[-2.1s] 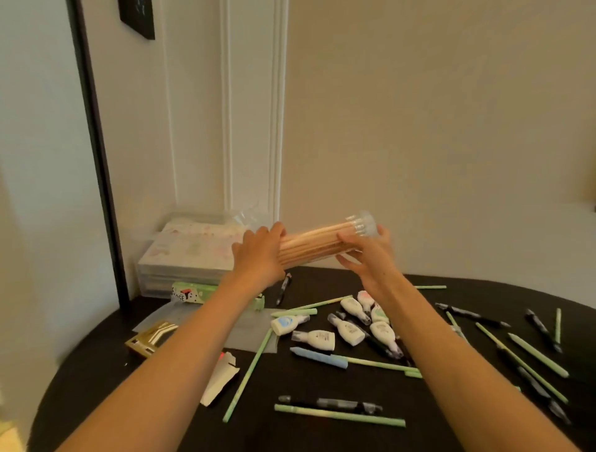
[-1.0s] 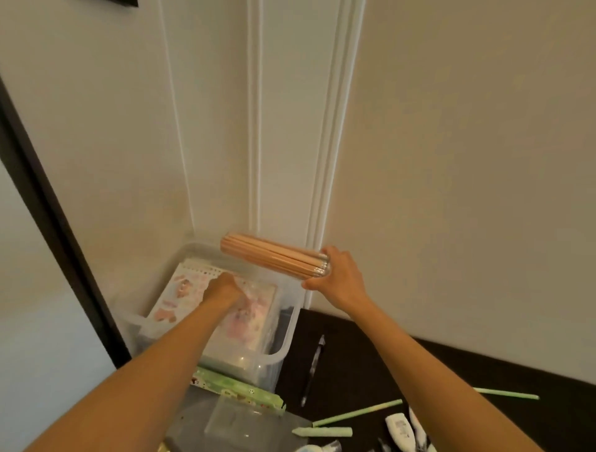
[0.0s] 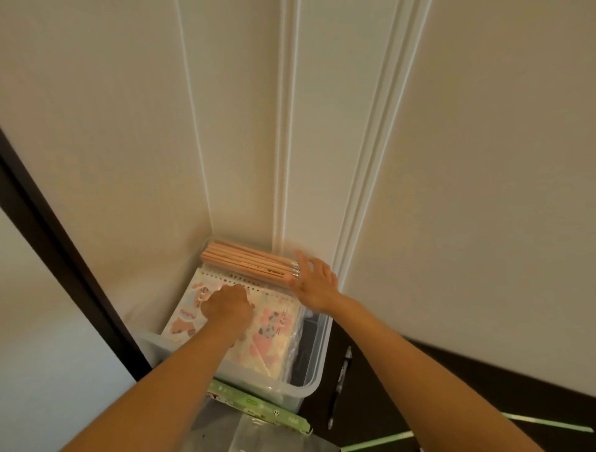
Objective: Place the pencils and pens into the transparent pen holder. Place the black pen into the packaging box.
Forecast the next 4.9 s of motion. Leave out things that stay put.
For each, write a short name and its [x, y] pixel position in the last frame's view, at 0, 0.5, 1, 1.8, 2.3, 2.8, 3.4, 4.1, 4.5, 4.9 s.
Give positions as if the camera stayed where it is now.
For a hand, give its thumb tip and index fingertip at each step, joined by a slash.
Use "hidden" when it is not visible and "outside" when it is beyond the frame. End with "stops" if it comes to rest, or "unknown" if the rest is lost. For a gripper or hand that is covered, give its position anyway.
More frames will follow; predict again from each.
left hand: [242, 303]/[237, 299] [324, 330]/[316, 302] outside outside outside outside outside outside outside outside
right hand: [287, 273]/[297, 248] [370, 341]/[382, 307] outside outside outside outside outside outside outside outside

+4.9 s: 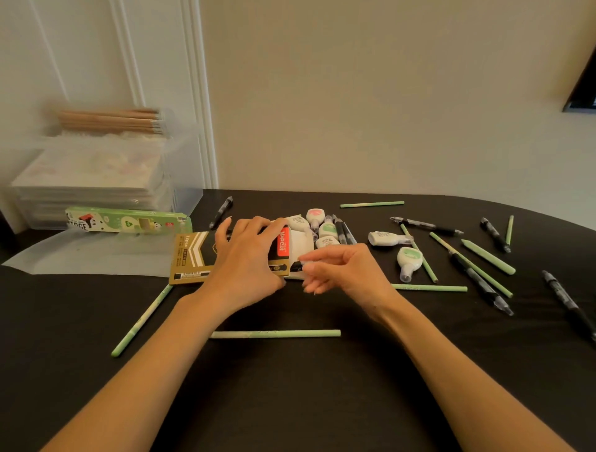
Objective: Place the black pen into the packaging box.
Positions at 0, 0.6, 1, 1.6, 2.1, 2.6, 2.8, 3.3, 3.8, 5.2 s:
gold and black pen box: [231, 254] [236, 259] [242, 261] [227, 263] [225, 263] [203, 265] [201, 263] [233, 256] [242, 262] [213, 262]
black pen: [347, 233] [347, 233] [347, 233] [353, 242] [345, 226] [317, 223] [314, 232] [302, 251] hidden hidden
black pen: [340, 232] [340, 232] [340, 232] [340, 232] [340, 232] [340, 232] [340, 232] [340, 232] [340, 232] [323, 242]
left hand: [290, 270]/[288, 208] [298, 276]/[295, 214] [301, 280]/[304, 219] [287, 269]/[279, 211] [288, 267]/[275, 207] [263, 257]/[248, 201] [263, 257]/[248, 201] [293, 272]/[289, 208] [304, 280]/[304, 217] [275, 266]/[264, 208]
right hand: [302, 266]/[295, 259] [296, 272]/[286, 273] [294, 275]/[282, 285] [346, 258]/[354, 267] [375, 231]/[369, 228] [363, 233]/[353, 215] [361, 235]/[353, 221] [314, 253]/[307, 236] [288, 270]/[278, 263] [362, 229]/[359, 229]

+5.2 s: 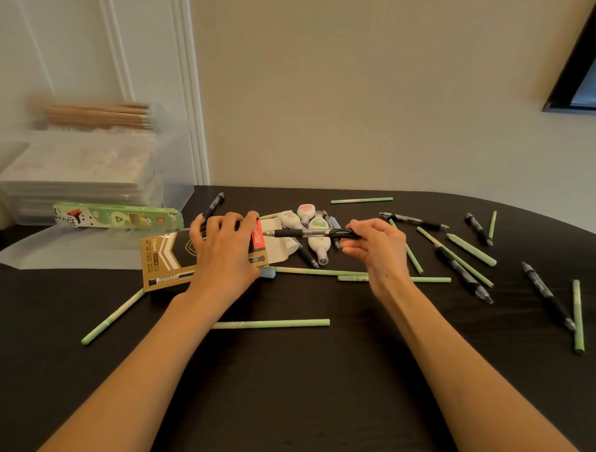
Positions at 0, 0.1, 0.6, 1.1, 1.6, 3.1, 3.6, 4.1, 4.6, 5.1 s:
gold and black pen box: [205, 255] [207, 255] [232, 253] [235, 256] [207, 258] [227, 253] [236, 255] [247, 257] [310, 251] [306, 255]
black pen: [312, 233] [310, 237] [296, 244] hidden hidden hidden hidden hidden hidden hidden
black pen: [306, 254] [306, 254] [305, 253] [304, 251] [303, 250] [298, 228] hidden hidden hidden hidden
black pen: [465, 276] [465, 276] [465, 276] [465, 276] [465, 276] [465, 276] [465, 276] [465, 276] [452, 256] [480, 248]
left hand: [266, 260]/[255, 203] [270, 260]/[258, 202] [292, 264]/[288, 203] [293, 268]/[292, 211] [267, 257]/[253, 202] [289, 266]/[283, 207] [297, 267]/[294, 206] [306, 272]/[307, 211] [366, 265]/[367, 205] [364, 266]/[362, 205]
right hand: [350, 223]/[348, 222] [346, 226]/[342, 225] [301, 240]/[296, 233] [289, 255]/[274, 248] [304, 249]/[307, 239] [308, 227]/[303, 218] [291, 238]/[286, 226] [296, 243]/[285, 236] [452, 255]/[453, 257] [479, 244]/[477, 248]

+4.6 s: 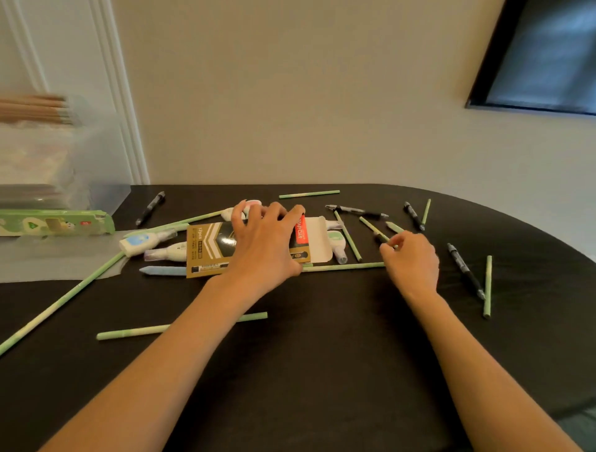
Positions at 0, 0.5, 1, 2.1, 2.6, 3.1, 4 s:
gold and black pen box: [249, 246] [246, 251] [235, 243] [265, 256] [268, 253] [302, 254] [278, 251]
black pen: [384, 241] [406, 233] [335, 233] hidden hidden hidden hidden
black pen: [467, 271] [467, 271] [467, 271] [467, 271] [467, 271] [457, 263] [403, 226]
left hand: [305, 255]/[303, 197] [304, 257]/[299, 198] [292, 255]/[289, 193] [326, 278]/[329, 212] [325, 271]/[328, 210] [357, 274]/[362, 213] [335, 266]/[338, 206]
right hand: [386, 241]/[388, 243] [407, 229]/[406, 233] [358, 230]/[349, 234] [317, 238]/[312, 233] [368, 232]/[352, 222] [457, 271]/[474, 272] [402, 236]/[392, 239]

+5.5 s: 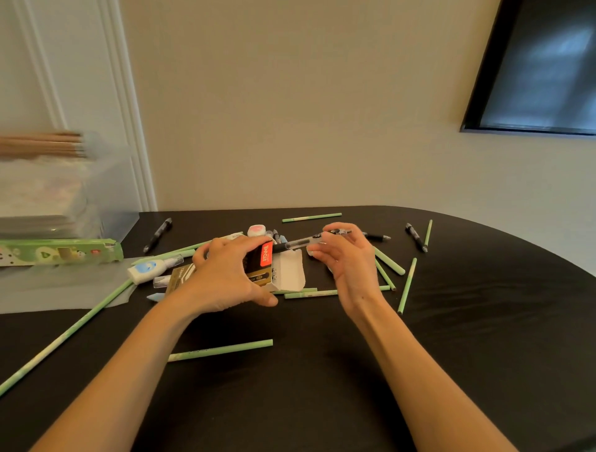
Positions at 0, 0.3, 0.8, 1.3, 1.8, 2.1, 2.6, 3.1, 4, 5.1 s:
gold and black pen box: [222, 276] [224, 279] [233, 279] [238, 284] [242, 283] [247, 282] [272, 254] [286, 210] [268, 212] [206, 254]
black pen: [312, 240] [304, 245] [300, 246] hidden hidden hidden hidden hidden hidden hidden
black pen: [365, 236] [365, 236] [365, 236] [365, 236] [365, 236] [365, 236] [365, 236] [365, 232] [348, 201] [292, 230]
left hand: [281, 293]/[275, 228] [285, 295]/[280, 231] [294, 296]/[287, 230] [301, 300]/[296, 236] [305, 299]/[300, 235] [310, 296]/[305, 232] [326, 271]/[323, 212] [326, 228]/[331, 186] [311, 232]/[316, 184] [263, 258]/[247, 200]
right hand: [319, 233]/[321, 226] [315, 238]/[317, 232] [296, 249]/[300, 236] [288, 257]/[292, 258] [292, 254]/[294, 254] [297, 248]/[301, 250] [352, 235]/[343, 224] [371, 225]/[366, 219] [361, 219]/[358, 214] [307, 230]/[288, 237]

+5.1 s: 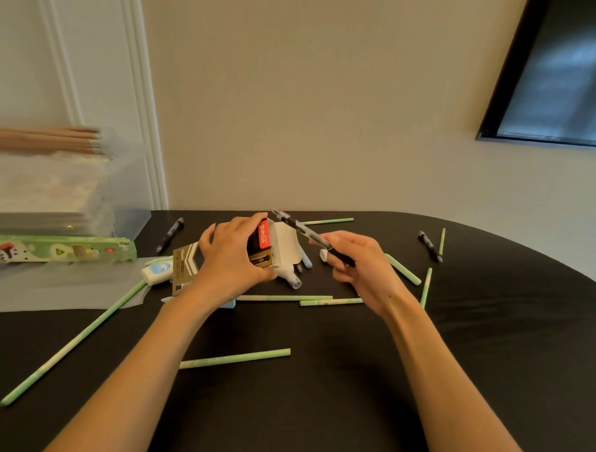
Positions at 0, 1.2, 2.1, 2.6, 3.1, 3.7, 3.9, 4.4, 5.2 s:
gold and black pen box: [223, 258] [247, 264] [262, 248] [341, 217] [341, 215] [215, 243] [188, 258] [142, 275] [187, 261]
black pen: [314, 238] [307, 267] hidden hidden hidden hidden hidden hidden hidden
black pen: [430, 246] [430, 246] [430, 246] [430, 246] [438, 225] [318, 238] [276, 245] hidden hidden
left hand: [280, 264]/[266, 204] [305, 273]/[295, 211] [320, 257]/[313, 197] [388, 231]/[385, 185] [385, 229]/[386, 186] [280, 245]/[269, 190] [256, 263]/[250, 200] [217, 275]/[210, 209] [250, 265]/[243, 207]
right hand: [327, 238]/[307, 244] [305, 259]/[295, 265] [326, 242]/[312, 243] [428, 244]/[447, 244] [443, 238]/[444, 247] [351, 236]/[349, 238] [304, 239]/[299, 236] [215, 251]/[209, 249] [241, 253]/[230, 248]

